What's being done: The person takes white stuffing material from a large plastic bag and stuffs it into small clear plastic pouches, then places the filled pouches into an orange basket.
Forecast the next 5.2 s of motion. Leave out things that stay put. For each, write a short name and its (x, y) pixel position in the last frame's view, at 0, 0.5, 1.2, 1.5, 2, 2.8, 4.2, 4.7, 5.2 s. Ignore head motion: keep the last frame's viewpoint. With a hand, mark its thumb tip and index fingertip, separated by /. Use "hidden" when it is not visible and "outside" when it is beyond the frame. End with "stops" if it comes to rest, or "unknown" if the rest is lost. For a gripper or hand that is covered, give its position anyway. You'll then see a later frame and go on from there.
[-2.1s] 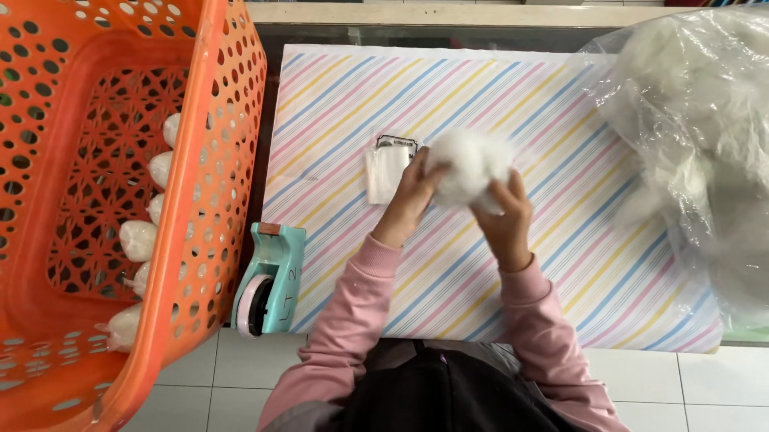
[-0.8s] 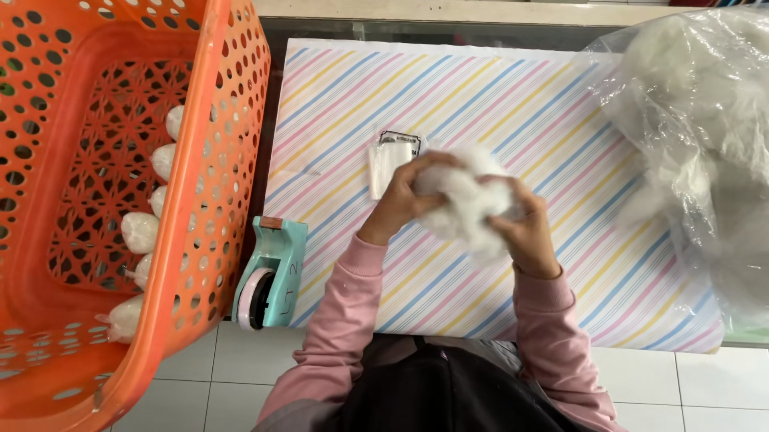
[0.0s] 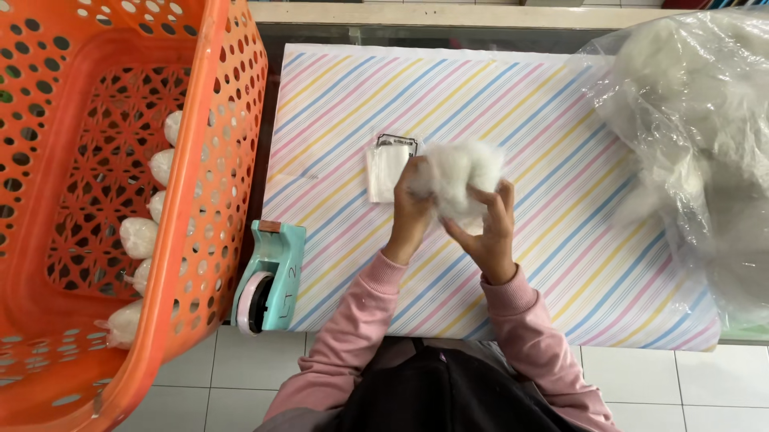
large wad of white stuffing: (460, 178) (482, 201) (461, 198) (449, 192) (489, 188) (459, 231) (477, 203) (466, 217) (464, 217)
left hand: (453, 202)/(442, 165) (456, 225)/(467, 188) (446, 218)/(458, 192) (437, 204)/(444, 163) (446, 186)/(441, 154) (436, 182)/(446, 176) (435, 206)/(442, 198) (438, 221)/(448, 189) (435, 226)/(454, 198)
right hand: (451, 206)/(472, 193) (482, 209)/(488, 186) (469, 213)/(504, 159) (427, 245)/(456, 183) (504, 196)/(522, 178) (459, 235)/(468, 186) (474, 215)/(479, 188) (450, 227)/(461, 197) (451, 229)/(462, 198)

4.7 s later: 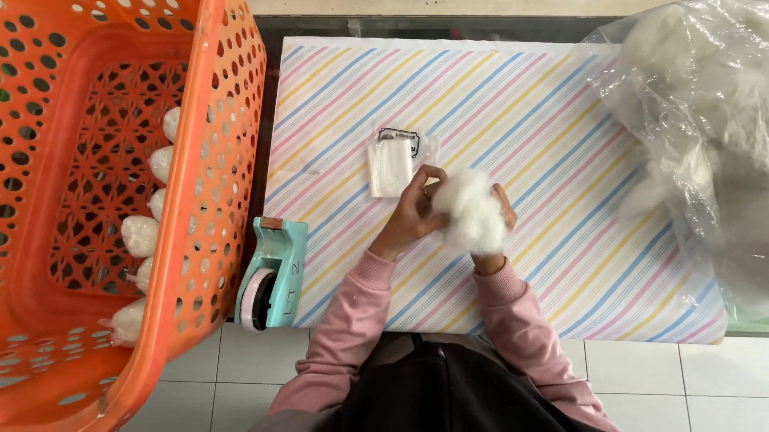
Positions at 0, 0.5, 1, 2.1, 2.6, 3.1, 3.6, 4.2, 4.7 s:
large wad of white stuffing: (470, 211) (468, 212) (453, 208) (454, 206) (457, 210) (457, 214) (455, 214) (470, 193) (449, 188)
small clear plastic pouch: hidden hidden (451, 223) (455, 223) (456, 220) (457, 218) (455, 213) (470, 195) (450, 191)
left hand: (441, 216)/(452, 183) (438, 221)/(457, 192) (447, 208)/(457, 201) (443, 217)/(446, 200) (433, 212)/(431, 198) (458, 220)/(446, 205) (447, 187)/(429, 188) (449, 211)/(448, 206) (444, 213)/(440, 201)
right hand: (454, 222)/(464, 192) (455, 224)/(465, 192) (451, 211)/(465, 210) (458, 213)/(481, 208) (454, 218)/(467, 206) (470, 212)/(477, 206) (462, 225)/(469, 187) (484, 210)/(490, 196) (461, 210)/(473, 199)

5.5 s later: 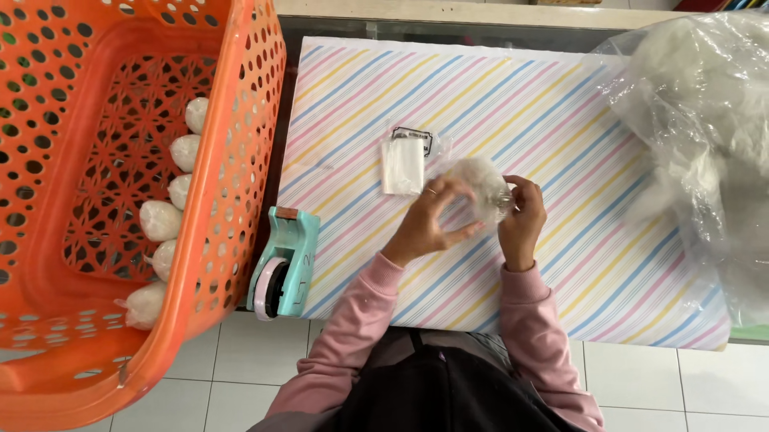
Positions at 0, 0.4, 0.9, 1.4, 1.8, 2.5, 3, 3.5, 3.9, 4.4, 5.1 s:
large wad of white stuffing: (478, 186) (465, 214) (464, 216) (457, 223) (451, 220) (447, 192) (446, 194) (442, 192) (439, 192) (443, 196) (450, 190)
small clear plastic pouch: (482, 190) (471, 214) (471, 216) (478, 217) (476, 219) (460, 194) (457, 197) (455, 194) (451, 195) (454, 199) (459, 190)
left hand: (471, 226)/(476, 166) (467, 231)/(463, 187) (472, 255)/(470, 199) (460, 235)/(460, 202) (459, 252)/(469, 203) (456, 208)/(442, 176) (468, 211)/(451, 179) (455, 209)/(439, 180) (453, 208)/(441, 175) (464, 199)/(452, 176) (444, 177)/(416, 148)
right hand: (500, 195)/(498, 179) (539, 195)/(534, 183) (482, 216)/(480, 219) (585, 169)/(561, 172) (499, 241)/(494, 207) (477, 224)/(489, 211) (471, 204)/(463, 206) (476, 212)/(482, 207) (468, 221)/(470, 205) (480, 191)/(472, 200) (520, 191)/(509, 166)

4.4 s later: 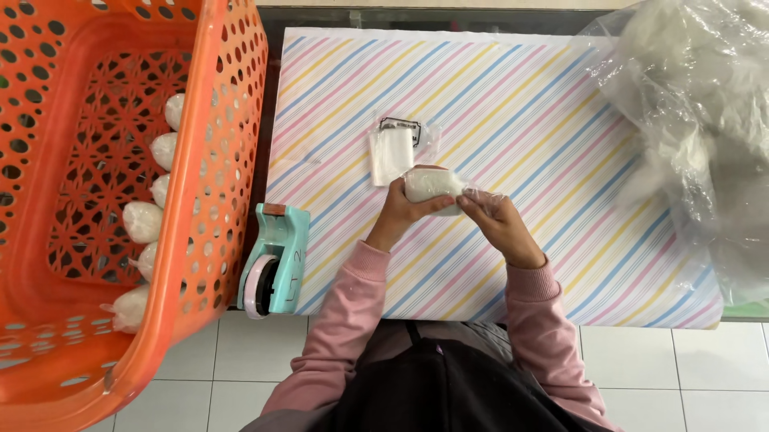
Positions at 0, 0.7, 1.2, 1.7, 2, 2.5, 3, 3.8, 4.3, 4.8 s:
large wad of white stuffing: (433, 187) (440, 180) (472, 144) (459, 138) stops
small clear plastic pouch: (443, 190) (449, 180) (474, 152) (461, 150) stops
small tuft of white stuffing: hidden hidden hidden hidden hidden (633, 186) (634, 181) (615, 212) (618, 212) (619, 233)
left hand: (453, 189)/(440, 166) (432, 167)/(403, 139) (455, 172)/(483, 153) (479, 171)/(500, 172) (549, 195)/(566, 184) (626, 184)/(621, 180) (668, 175)/(641, 188) (635, 167)/(628, 178) (645, 182)/(635, 197) (641, 186)/(619, 166)
right hand: (469, 180)/(461, 190) (509, 178)/(498, 154) (465, 195)/(478, 166) (598, 194)/(633, 157) (618, 178)/(623, 163) (606, 193)/(648, 167) (616, 191)/(621, 188) (603, 214)/(624, 208) (617, 207)/(626, 202) (592, 225)/(606, 195)

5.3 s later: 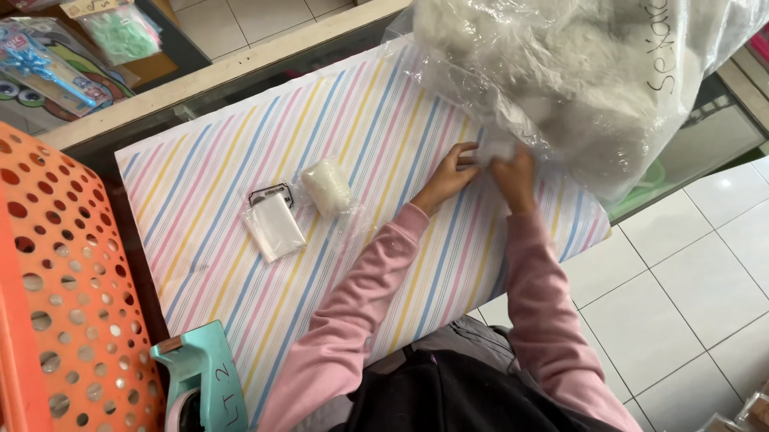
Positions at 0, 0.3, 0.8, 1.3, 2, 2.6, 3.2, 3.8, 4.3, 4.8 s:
large wad of white stuffing: (327, 186) (327, 186) (327, 186) (327, 186) (327, 186) (327, 186) (326, 187) (333, 212) (355, 236) (349, 239)
small clear plastic pouch: (332, 194) (332, 194) (332, 194) (332, 194) (332, 194) (332, 194) (332, 198) (338, 219) (358, 234) (350, 238)
small tuft of white stuffing: (496, 149) (508, 147) (451, 174) (366, 214) (357, 213) (394, 183) (350, 229) (367, 237) (367, 223) hidden
left hand: (476, 172)/(480, 154) (468, 171)/(463, 156) (434, 199)/(435, 166) (354, 212)/(343, 197) (356, 224)/(343, 213) (339, 233)/(343, 236) (349, 239)/(355, 210) (374, 277)/(341, 218) (378, 262)/(348, 209) (377, 252)/(343, 216)
right hand: (503, 149)/(510, 143) (473, 160)/(497, 148) (439, 174)/(452, 162) (380, 234)/(380, 217) (357, 210)/(361, 205) (390, 210)/(393, 198) (361, 214)/(364, 221) (372, 226)/(371, 220) (369, 226)/(356, 225) (350, 237)/(344, 239)

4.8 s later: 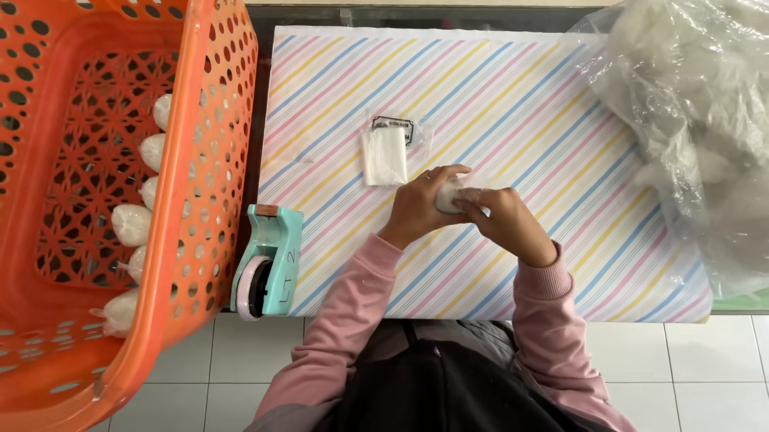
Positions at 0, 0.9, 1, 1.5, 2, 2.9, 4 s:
left hand: (478, 219)/(465, 171) (472, 217)/(465, 187) (469, 223)/(457, 196) (465, 209)/(454, 189) (465, 210)/(458, 187) (468, 220)/(460, 197) (467, 214)/(459, 192)
right hand: (464, 193)/(455, 193) (463, 190)/(445, 194) (457, 190)/(447, 212) (458, 197)/(456, 195) (457, 197)/(459, 201) (460, 203)/(438, 206) (472, 193)/(455, 183)

